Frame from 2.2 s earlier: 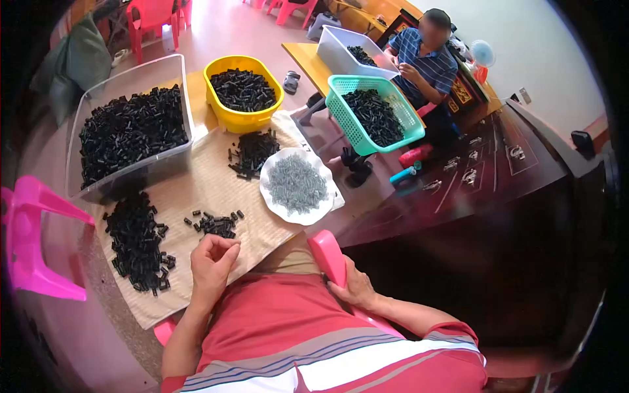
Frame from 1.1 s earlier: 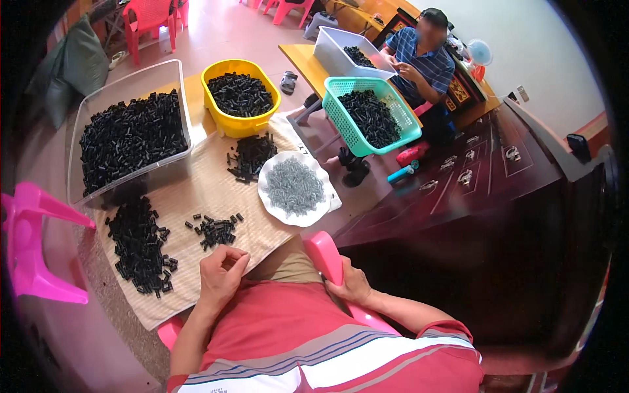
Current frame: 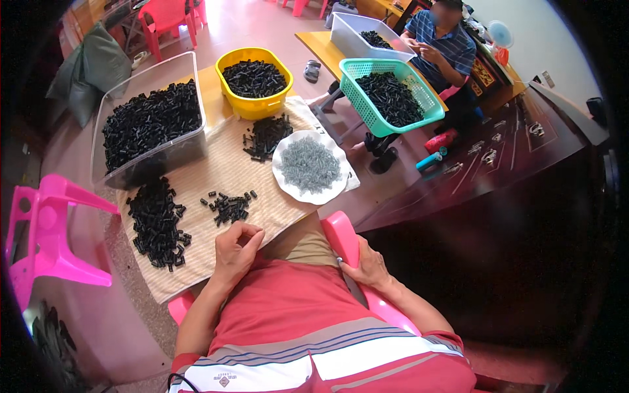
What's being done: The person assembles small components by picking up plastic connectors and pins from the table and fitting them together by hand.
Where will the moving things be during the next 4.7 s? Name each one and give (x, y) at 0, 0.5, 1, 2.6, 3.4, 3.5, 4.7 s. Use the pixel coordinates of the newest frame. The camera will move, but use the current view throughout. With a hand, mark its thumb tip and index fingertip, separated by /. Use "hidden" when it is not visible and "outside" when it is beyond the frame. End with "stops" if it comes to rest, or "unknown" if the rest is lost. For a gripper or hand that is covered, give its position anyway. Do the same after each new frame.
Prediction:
left hand: (259, 233)/(256, 234) (271, 241)/(268, 239) (250, 241)/(245, 240) (248, 242)/(242, 242) stops
right hand: (344, 265)/(353, 235) (343, 259)/(355, 226) (346, 228)/(349, 213) (234, 189)/(231, 185) (239, 188)/(237, 184) (239, 189)/(237, 185) (218, 205)/(210, 198)

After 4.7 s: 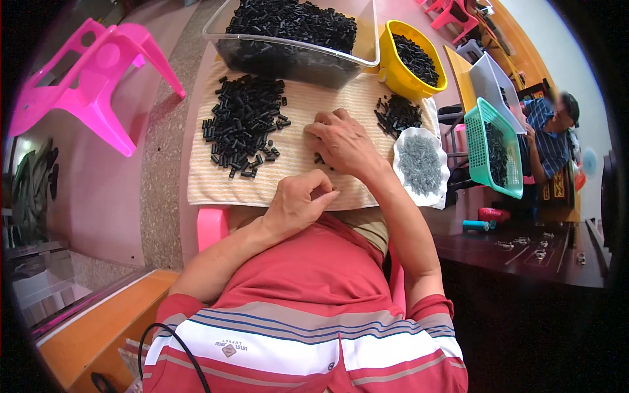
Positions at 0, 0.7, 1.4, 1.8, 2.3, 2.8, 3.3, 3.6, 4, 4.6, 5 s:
small black plastic connector: hidden (333, 163) (331, 181) hidden hidden hidden (334, 187) stops
left hand: (333, 192)/(326, 190) (324, 176)/(320, 170) (320, 174)/(323, 173) (331, 185)/(330, 181) (331, 187)/(329, 183) (332, 192)/(330, 188) stops
right hand: (320, 143)/(314, 131) (334, 156)/(333, 141) (325, 190)/(334, 173) (329, 200)/(334, 183) (329, 202)/(337, 188) (333, 204)/(336, 189) (403, 178)/(410, 167) (410, 177)/(414, 166) (408, 171)/(410, 167) (419, 167)/(418, 163) (426, 163)/(426, 161)

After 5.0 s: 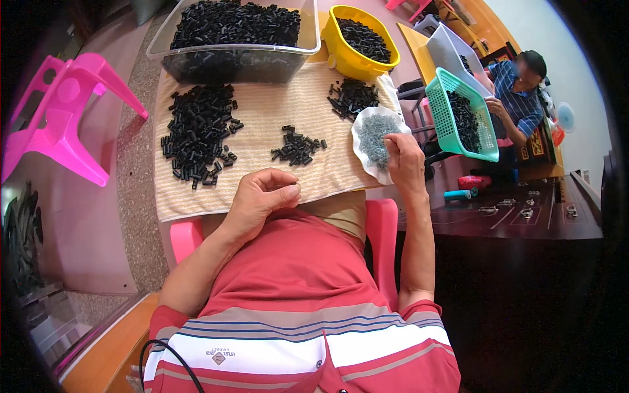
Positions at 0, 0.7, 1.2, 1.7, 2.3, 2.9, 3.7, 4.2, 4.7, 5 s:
small black plastic connector: (297, 182) (299, 184) (302, 185) (304, 194) (304, 190) (302, 189) (302, 188) (302, 187) (298, 183) (297, 181)
small black plastic sleeve: hidden hidden hidden hidden hidden hidden hidden (305, 138) (314, 152) (313, 174)
tiny silver metal pin: (384, 138) (361, 156) (314, 183) (305, 193) hidden hidden hidden hidden hidden hidden
left hand: (294, 189)/(294, 182) (295, 190)/(297, 182) (300, 192)/(301, 183) (303, 201)/(299, 192) (303, 196)/(298, 190) (302, 195)/(297, 190) (301, 193)/(296, 190) (302, 193)/(297, 191) (299, 189)/(293, 187) (298, 187)/(292, 184)
right hand: (389, 141)/(389, 139) (364, 160)/(365, 154) (320, 187)/(319, 182) (311, 199)/(307, 190) (324, 147)/(322, 137) (318, 141)/(314, 132) (307, 142)/(305, 128) (309, 144)/(307, 132) (313, 158)/(315, 148) (311, 182)/(314, 173)

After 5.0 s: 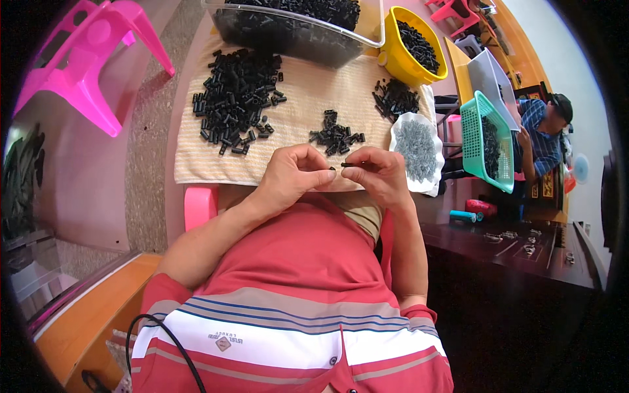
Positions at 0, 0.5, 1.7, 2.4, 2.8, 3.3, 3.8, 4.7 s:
small black plastic connector: (332, 168) (336, 175) (335, 185) (335, 177) (335, 173) hidden hidden hidden
small black plastic sleeve: (347, 165) (344, 175) (338, 184) (338, 177) (338, 174) hidden hidden hidden
left hand: (332, 175)/(326, 171) (332, 180)/(328, 174) (331, 188)/(326, 181) (331, 182)/(324, 175) (331, 179)/(321, 171) (328, 183)/(318, 173) (332, 176)/(328, 168) (327, 170)/(323, 168)
right hand: (343, 172)/(348, 164) (340, 183)/(346, 173) (340, 187)/(338, 184) (334, 191)/(340, 171) (330, 186)/(339, 165) (328, 185)/(334, 171) (415, 110)/(429, 97) (363, 143)/(362, 126)

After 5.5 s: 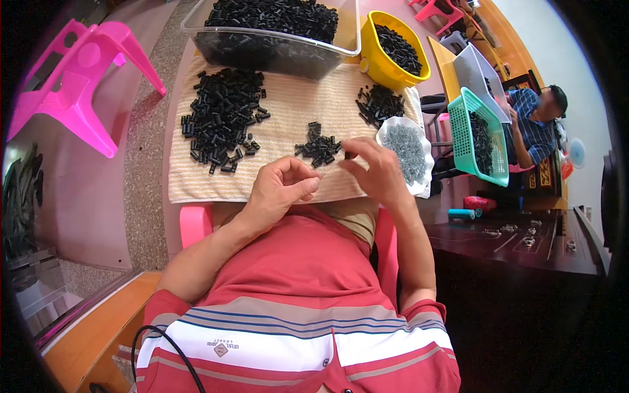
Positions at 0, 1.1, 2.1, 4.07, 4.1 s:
small black plastic connector: (349, 155) (325, 196) (324, 193) stops
left hand: (316, 180)/(312, 178) (317, 189)/(317, 184) (319, 197)/(320, 183) (322, 195)/(324, 187) (322, 195)/(324, 187)
right hand: (343, 165)/(344, 145) (322, 200)/(328, 189) (367, 193)/(373, 176) (382, 185)/(384, 181) (378, 186)/(380, 182)

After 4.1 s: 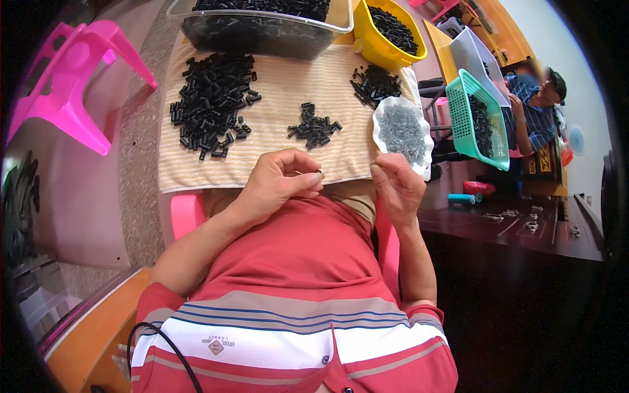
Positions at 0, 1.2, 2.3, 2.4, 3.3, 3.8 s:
small black plastic connector: (319, 171) (325, 183) (322, 175) stops
tiny silver metal pin: (372, 163) (324, 179) hidden hidden hidden hidden
right hand: (376, 167)/(378, 163) (330, 189)/(326, 178) (332, 122)/(327, 113) (331, 123)/(327, 113) (321, 123)/(320, 116) (323, 123)/(321, 116)

